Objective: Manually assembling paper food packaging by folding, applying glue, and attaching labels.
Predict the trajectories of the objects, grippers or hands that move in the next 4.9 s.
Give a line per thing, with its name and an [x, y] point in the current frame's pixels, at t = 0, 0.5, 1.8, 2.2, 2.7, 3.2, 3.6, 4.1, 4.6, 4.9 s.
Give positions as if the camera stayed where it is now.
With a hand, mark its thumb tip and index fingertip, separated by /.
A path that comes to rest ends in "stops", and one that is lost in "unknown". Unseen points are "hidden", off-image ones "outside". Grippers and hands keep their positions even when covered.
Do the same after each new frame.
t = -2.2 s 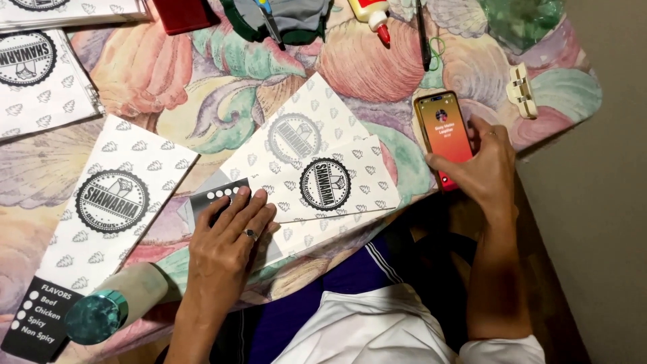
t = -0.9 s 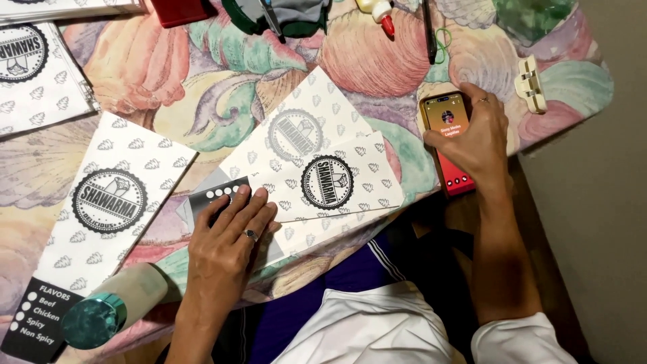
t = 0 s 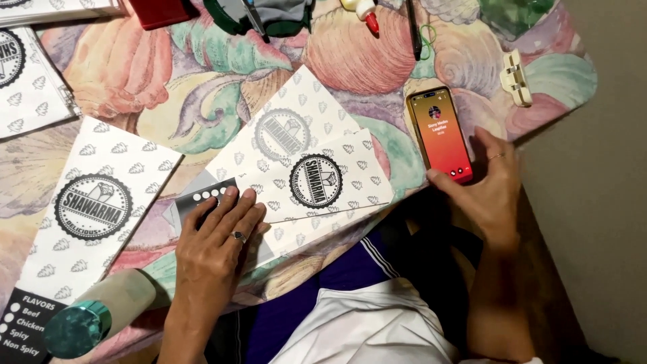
stack of folded shawarma wrappers: [299, 185] [299, 185] [292, 182] [299, 184] [297, 183] [299, 184] [297, 185] [293, 181] [311, 135] [332, 136]
left hand: [263, 223]/[262, 207] [262, 223]/[262, 208] [274, 207]/[262, 207] [275, 209]/[253, 169] [257, 212]/[240, 171] [213, 232]/[214, 184] [258, 224]/[265, 208] [253, 223]/[260, 207] [214, 204]/[219, 195] [253, 219]/[248, 208]
right hand: [435, 171]/[480, 129] [443, 180]/[478, 132] [302, 195]/[302, 183] [335, 170]/[355, 132] [321, 203]/[330, 142] [319, 204]/[332, 142] [318, 204]/[333, 142] [367, 206]/[353, 133] [422, 180]/[393, 127] [412, 181]/[389, 136]

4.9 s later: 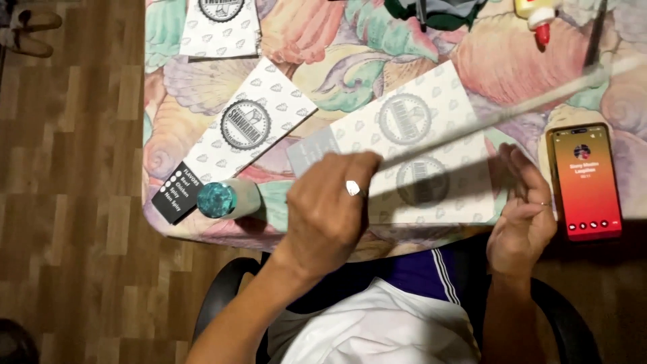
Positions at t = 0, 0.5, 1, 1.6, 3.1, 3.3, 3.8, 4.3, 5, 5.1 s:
stack of folded shawarma wrappers: [475, 124] [477, 193] [468, 188] [462, 191] [438, 185] [433, 181] [474, 302] [524, 355] [461, 270] [458, 270]
single folded shawarma wrapper: hidden hidden hidden hidden hidden hidden [430, 138] [451, 171] [477, 175] [477, 175]
left hand: [377, 169]/[374, 161] [434, 249]/[424, 237] [438, 256]/[417, 214] [430, 268]/[410, 227] [396, 186]/[382, 190] [400, 197]/[387, 194] [367, 111]/[359, 113] [391, 180]/[389, 182] [453, 293]/[426, 282] [442, 281]/[420, 281]
right hand: [533, 204]/[519, 156] [452, 219]/[480, 180] [463, 234]/[481, 189] [453, 247]/[473, 198] [468, 205]/[493, 192] [436, 194]/[443, 179] outside/[519, 363] outside [487, 281]/[471, 282] [484, 278]/[470, 279]

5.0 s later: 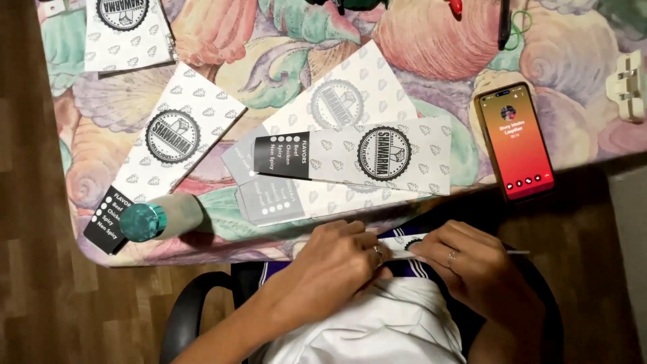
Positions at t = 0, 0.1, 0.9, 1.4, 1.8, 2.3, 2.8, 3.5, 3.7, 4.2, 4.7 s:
stack of folded shawarma wrappers: [402, 248] [401, 248] [406, 240] [388, 282] [391, 308] [387, 250] [394, 242] [398, 278] [414, 279] [439, 156] [352, 150]
single folded shawarma wrapper: hidden hidden hidden hidden hidden hidden hidden [407, 194] [385, 147] hidden hidden
left hand: [397, 273]/[373, 265] [388, 261]/[369, 265] [397, 255]/[379, 258] [322, 122]/[318, 125] [345, 174]/[340, 160] [377, 248]/[357, 264] [383, 244]/[378, 246] [350, 178]/[357, 178] [339, 107]/[335, 112] [315, 174]/[310, 160] [316, 185]/[317, 136]
right hand: [425, 254]/[414, 257] [422, 252]/[413, 255] [413, 253]/[421, 252] [437, 358]/[417, 336] [429, 337]/[424, 329] [404, 257]/[405, 260] [410, 253]/[411, 248] [460, 314]/[451, 278] [454, 348]/[441, 313] [525, 201]/[518, 178] [369, 193]/[359, 122]

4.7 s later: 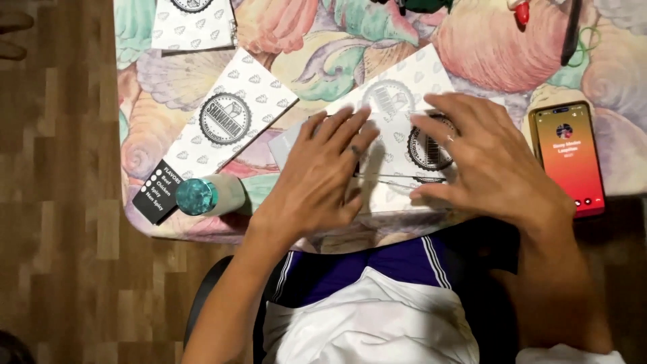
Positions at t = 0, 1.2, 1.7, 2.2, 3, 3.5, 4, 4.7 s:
stack of folded shawarma wrappers: [404, 150] [399, 159] [408, 156] [408, 161] [399, 161] [398, 162] [547, 95] [528, 89]
stack of folded shawarma wrappers: [215, 133] [215, 133] [215, 133] [215, 133] [215, 133] [215, 130] [253, 83] [399, 155]
left hand: [364, 181]/[372, 132] [377, 165]/[383, 121] [388, 177]/[382, 120] [388, 178]/[382, 120] [143, 167]/[127, 139] [190, 187]/[160, 147] [223, 174]/[166, 98] [355, 196]/[349, 166]
right hand: [414, 196]/[415, 123] [401, 175]/[403, 125] [417, 183]/[447, 118] [423, 178]/[440, 113] [429, 155]/[428, 129] [428, 154]/[428, 133] [545, 110]/[582, 78] [550, 92]/[591, 50]

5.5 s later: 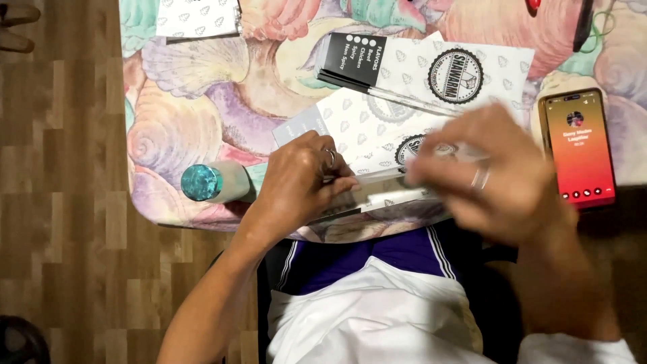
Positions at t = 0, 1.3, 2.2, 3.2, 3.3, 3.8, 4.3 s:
stack of folded shawarma wrappers: [389, 177] [487, 94] [440, 79] [470, 44] [474, 53] [481, 89] [449, 217]
left hand: [357, 183]/[345, 180] [364, 88]/[373, 78] [362, 78]/[402, 26] [455, 75]/outside [437, 79]/[420, 8] [414, 89]/[376, 42] [407, 206]/[415, 212]
right hand: [424, 155]/[419, 147] [580, 119]/[573, 79] [461, 130]/[471, 38] [466, 82]/[491, 50] [450, 94]/[475, 56] [516, 114]/[530, 103] [518, 236]/[507, 218]

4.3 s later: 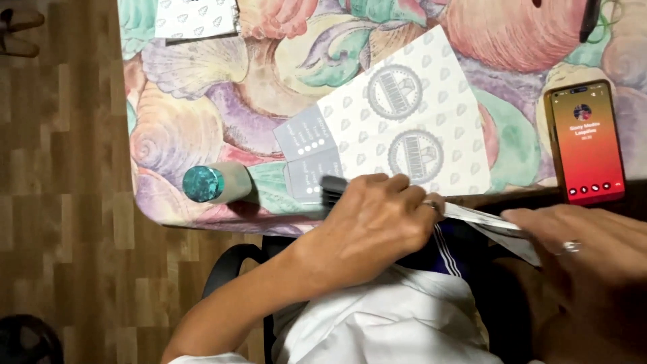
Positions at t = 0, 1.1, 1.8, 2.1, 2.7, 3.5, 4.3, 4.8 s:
stack of folded shawarma wrappers: [450, 214] [208, 94] stops
unfolded shawarma wrapper sheets: [386, 129] [386, 129] [393, 113] [401, 111] [399, 109] [395, 111] [378, 118] [383, 117]
left hand: [407, 204]/[415, 210] [148, 138]/[140, 160] [358, 198]/[362, 187] [364, 192]/[366, 186] [365, 190]/[364, 184] [364, 191]/[365, 183] [309, 204]/[272, 160] [311, 201]/[277, 153]
right hand: [520, 233]/[509, 214] [450, 202]/[455, 184] [451, 191]/[450, 178] [453, 189]/[452, 179] [449, 191]/[453, 178] [464, 192]/[482, 164] [467, 187]/[490, 164] [466, 184]/[488, 165]

